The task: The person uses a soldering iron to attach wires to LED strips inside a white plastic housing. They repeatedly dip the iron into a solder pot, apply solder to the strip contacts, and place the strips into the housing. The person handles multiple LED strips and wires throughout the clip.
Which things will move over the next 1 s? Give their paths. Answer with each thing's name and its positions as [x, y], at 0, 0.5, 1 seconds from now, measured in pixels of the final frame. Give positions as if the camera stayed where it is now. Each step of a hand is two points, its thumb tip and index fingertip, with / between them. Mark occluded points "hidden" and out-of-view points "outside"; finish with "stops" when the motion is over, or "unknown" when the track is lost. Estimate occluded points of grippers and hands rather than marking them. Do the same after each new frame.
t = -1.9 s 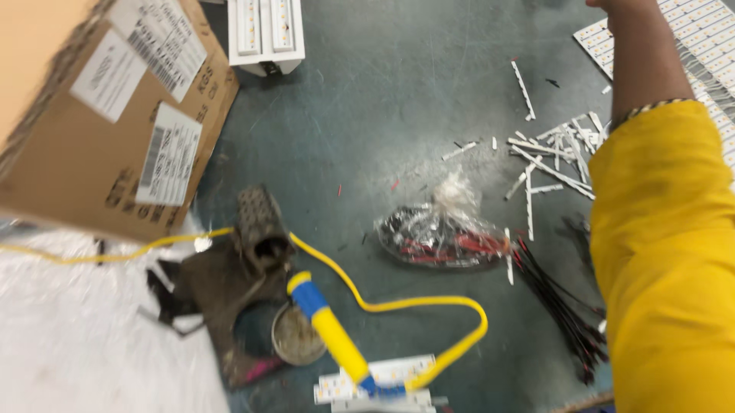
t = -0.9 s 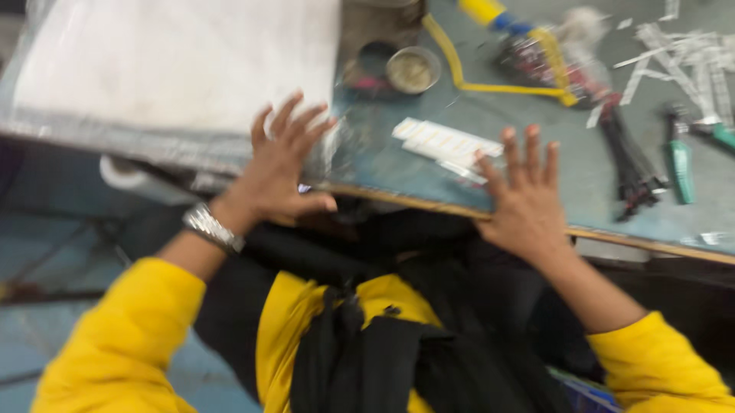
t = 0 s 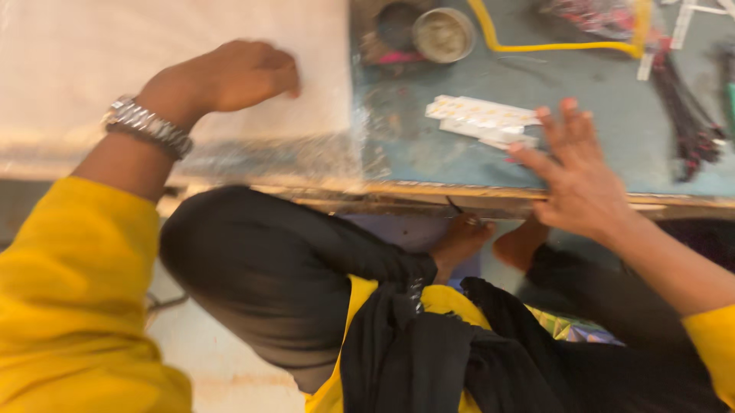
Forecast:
left hand: [288, 83]/[288, 94] [254, 96]/[243, 104] [276, 98]/[256, 112]
right hand: [536, 200]/[510, 148] [584, 216]/[535, 193] [558, 253]/[520, 235]

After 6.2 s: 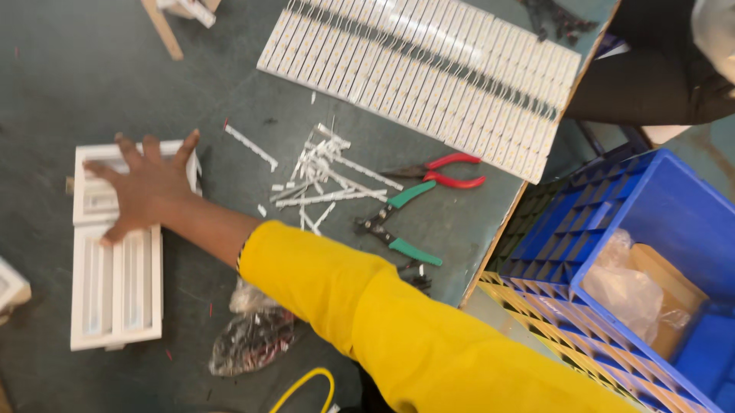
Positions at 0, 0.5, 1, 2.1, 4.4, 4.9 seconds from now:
white plastic light housing: [117, 285] [135, 331] [159, 397] hidden hidden hidden
white plastic light housing: [136, 181] hidden hidden hidden hidden outside
small stack of white LED strips: hidden outside outside [336, 405] [292, 404] [292, 404]

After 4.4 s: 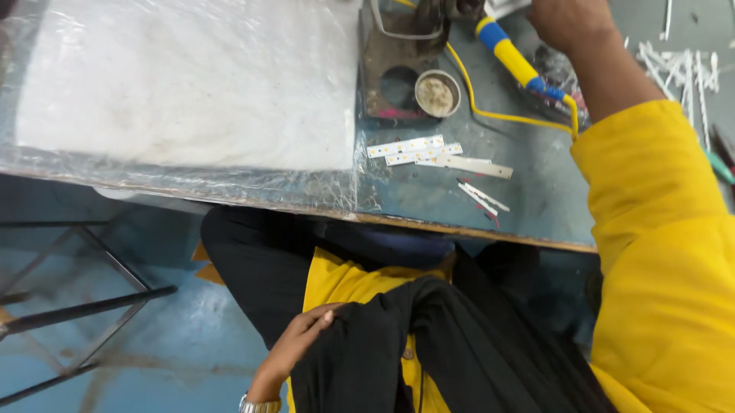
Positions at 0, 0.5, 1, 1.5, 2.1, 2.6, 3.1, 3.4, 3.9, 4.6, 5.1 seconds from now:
white plastic light housing: hidden hidden [476, 2] [294, 148] [284, 148] [275, 165] [359, 216] [362, 207] [361, 208] [361, 193] [350, 184]
black wire with red tip: hidden hidden hidden hidden hidden [624, 188] [683, 157] [555, 201] [551, 180] [448, 243] [437, 245]
left hand: [335, 312]/[345, 304] [281, 266]/[276, 250] [256, 198]/[237, 169] [325, 211]/[254, 169] [328, 207]/[247, 157] [278, 217]/[223, 180] [307, 248]/[353, 222] [308, 242]/[370, 221] [309, 245]/[372, 224] [329, 256]/[377, 202] [332, 258]/[375, 186]

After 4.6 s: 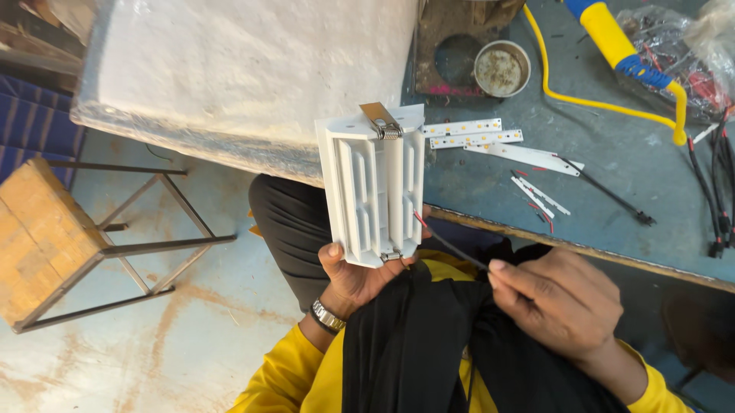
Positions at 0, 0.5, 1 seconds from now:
white plastic light housing: [373, 187] [358, 176] [345, 186]
black wire with red tip: [462, 252] [446, 254] [431, 258]
left hand: [337, 246]/[400, 193] [337, 249]/[399, 176] [328, 255]/[387, 179]
right hand: [493, 265]/[502, 259] [471, 273]/[482, 267] [459, 281]/[469, 271]

